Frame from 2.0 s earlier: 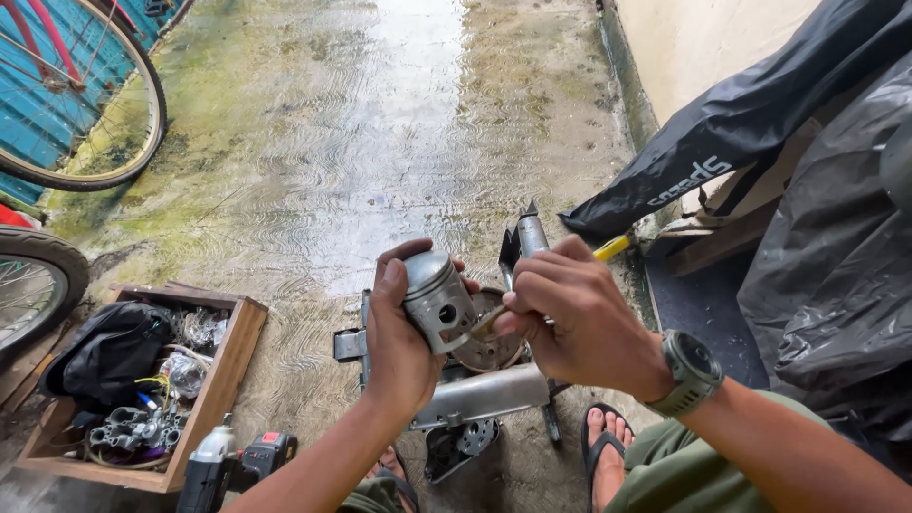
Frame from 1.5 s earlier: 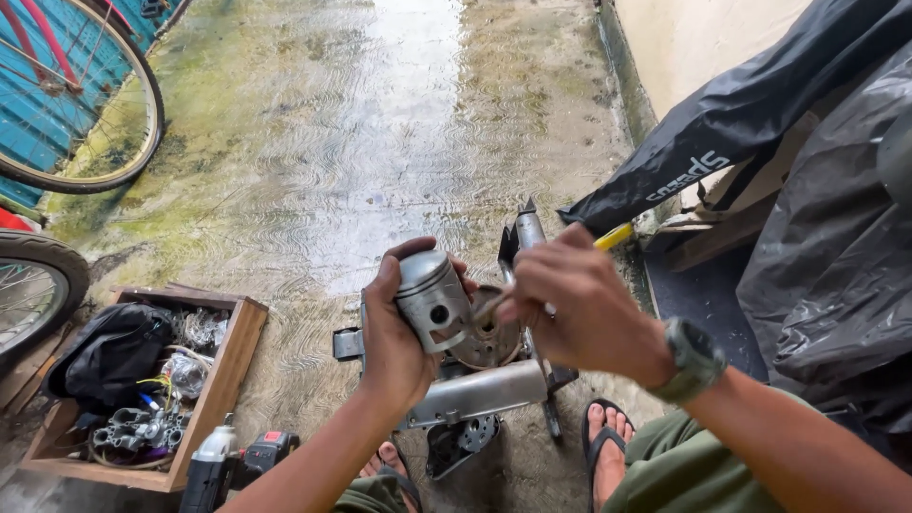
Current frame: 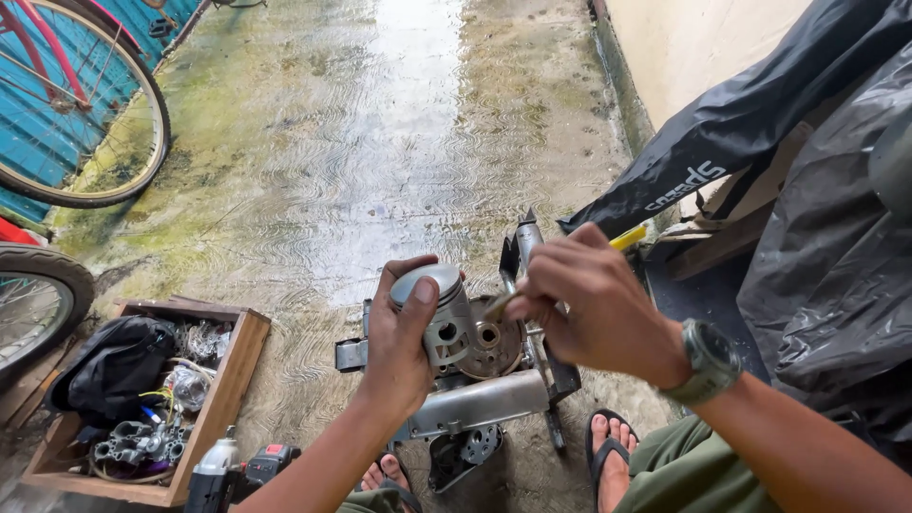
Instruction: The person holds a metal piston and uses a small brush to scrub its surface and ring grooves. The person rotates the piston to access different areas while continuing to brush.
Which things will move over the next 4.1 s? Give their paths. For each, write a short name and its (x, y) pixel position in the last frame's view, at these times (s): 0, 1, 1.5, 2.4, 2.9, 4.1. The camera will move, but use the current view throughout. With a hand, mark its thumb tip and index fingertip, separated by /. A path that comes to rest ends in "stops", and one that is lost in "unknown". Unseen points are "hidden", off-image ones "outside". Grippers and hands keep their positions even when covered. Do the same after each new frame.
silver metal piston: (439, 313) (445, 307) (446, 303) (449, 310) (452, 312) (457, 311)
small yellow-handled brush: (502, 304) (493, 318) (489, 312) (481, 333) (490, 313) (478, 341)
left hand: (429, 286)/(431, 266) (403, 269)/(458, 254) (404, 259)/(460, 250) (420, 264)/(463, 262) (420, 264)/(465, 262) (439, 269)/(462, 266)
right hand: (504, 301)/(535, 311) (503, 304)/(521, 326) (490, 310)/(529, 318) (504, 307)/(516, 338) (495, 300)/(526, 320) (495, 321)/(512, 348)

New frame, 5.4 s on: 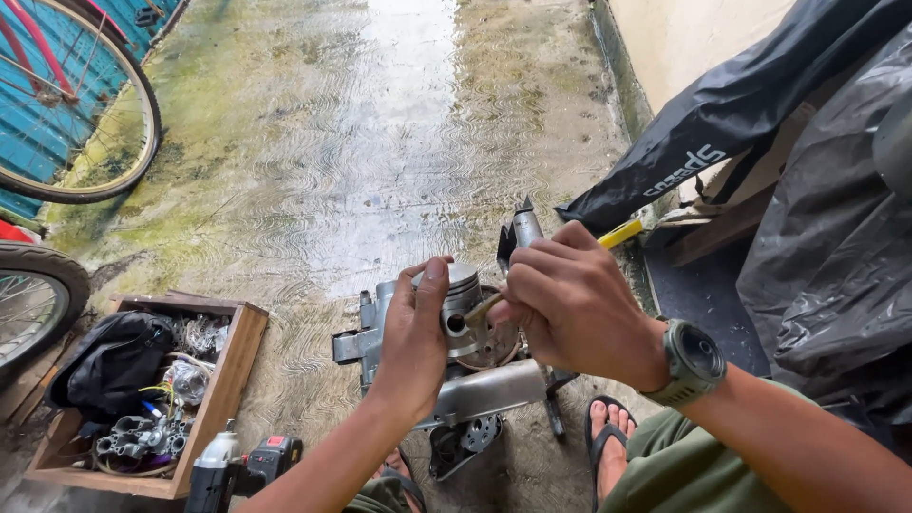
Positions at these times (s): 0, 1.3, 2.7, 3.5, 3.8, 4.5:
small yellow-handled brush: (486, 306) (482, 329) stops
left hand: (438, 261)/(456, 269) (442, 263)/(456, 286) (444, 264)/(456, 285) (444, 265)/(458, 285) (452, 270)/(466, 287) (441, 263)/(463, 279)
right hand: (489, 298)/(530, 309) (498, 306)/(515, 333) (505, 302)/(528, 331) stops

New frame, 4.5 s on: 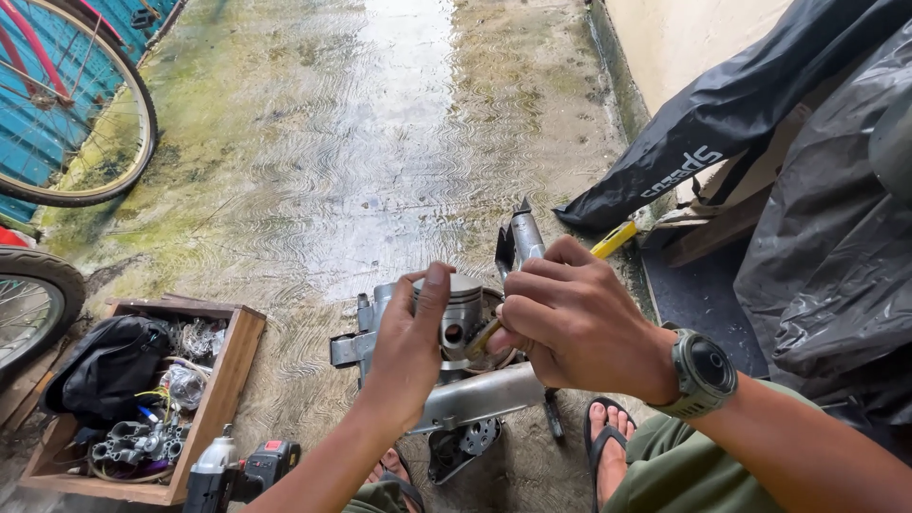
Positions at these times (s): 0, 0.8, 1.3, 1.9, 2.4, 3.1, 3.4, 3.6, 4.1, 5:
left hand: (438, 267)/(460, 282) (443, 274)/(466, 286) (446, 272)/(466, 296) (454, 275)/(473, 296) (443, 275)/(470, 282) (452, 274)/(477, 303) (445, 273)/(468, 297) (450, 275)/(474, 298) (457, 280)/(481, 306) (445, 277)/(472, 305)
right hand: (494, 312)/(529, 333) (499, 309)/(525, 331) (493, 317)/(528, 332) (486, 324)/(533, 331) (491, 324)/(533, 330) (494, 329)/(526, 328) (492, 333)/(528, 332) (495, 330)/(531, 329) (496, 332)/(527, 329) (502, 335)/(529, 332)

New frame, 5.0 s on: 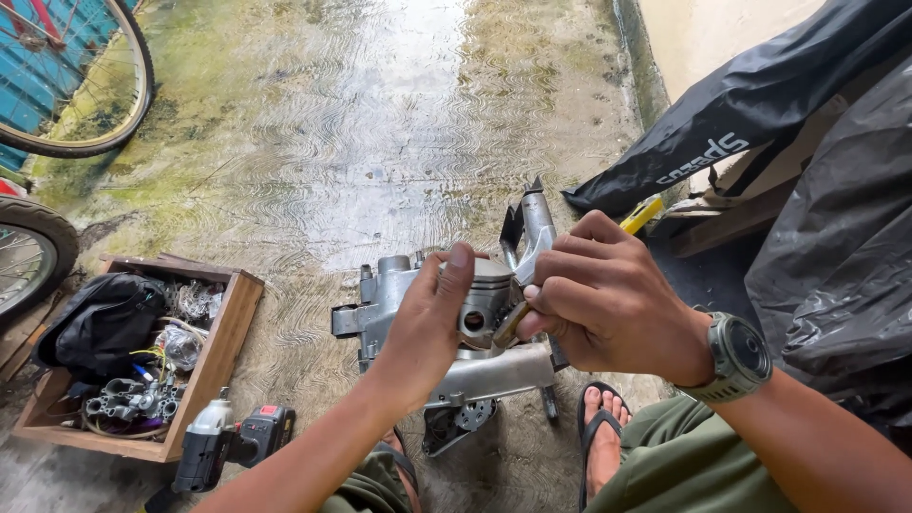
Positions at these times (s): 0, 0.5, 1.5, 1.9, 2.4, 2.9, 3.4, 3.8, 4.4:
left hand: (463, 250)/(486, 282) (478, 260)/(501, 293) (470, 255)/(498, 288) (456, 251)/(492, 274) (477, 266)/(502, 287) (460, 260)/(493, 277) (474, 268)/(500, 285) (460, 260)/(495, 276) (458, 265)/(495, 273)
right hand: (524, 314)/(551, 312) (521, 312)/(556, 311) (524, 314)/(555, 311) (524, 314)/(556, 310) (529, 311)/(557, 309) (525, 313)/(557, 308) (528, 313)/(557, 310) (527, 316)/(567, 311) (549, 300)/(568, 313)

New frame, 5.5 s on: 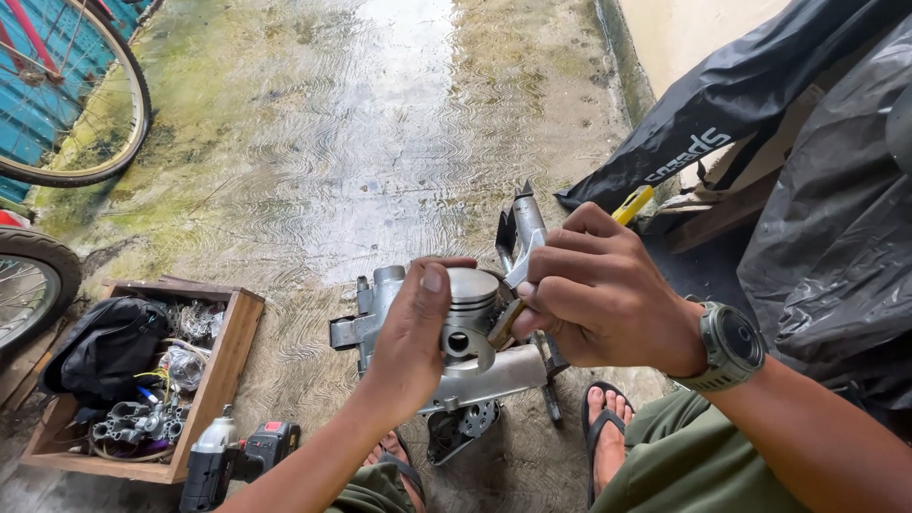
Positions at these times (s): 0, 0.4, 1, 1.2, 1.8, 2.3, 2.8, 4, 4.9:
left hand: (436, 272)/(479, 274) (455, 277)/(480, 291) (435, 266)/(478, 273) (414, 259)/(471, 260) (429, 266)/(468, 262) (441, 273)/(474, 267) (418, 265)/(461, 255) (429, 264)/(473, 263) (440, 270)/(474, 271)
right hand: (530, 291)/(553, 312) (514, 305)/(548, 313) (512, 309)/(546, 308) (508, 306)/(544, 301) (512, 310)/(547, 299) (510, 308)/(558, 310) (508, 303)/(555, 304) (518, 298)/(556, 301) (515, 307)/(554, 303)

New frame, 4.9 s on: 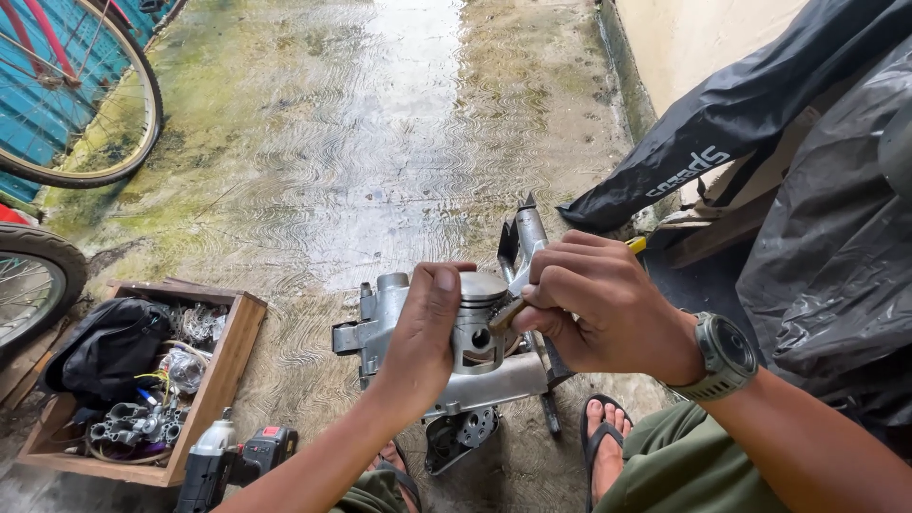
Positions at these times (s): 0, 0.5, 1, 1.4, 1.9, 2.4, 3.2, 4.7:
left hand: (446, 274)/(479, 277) (435, 270)/(472, 267) (446, 273)/(477, 273) (433, 270)/(474, 267) (452, 276)/(477, 272) (426, 268)/(471, 264) (454, 277)/(476, 275) (434, 269)/(472, 263)

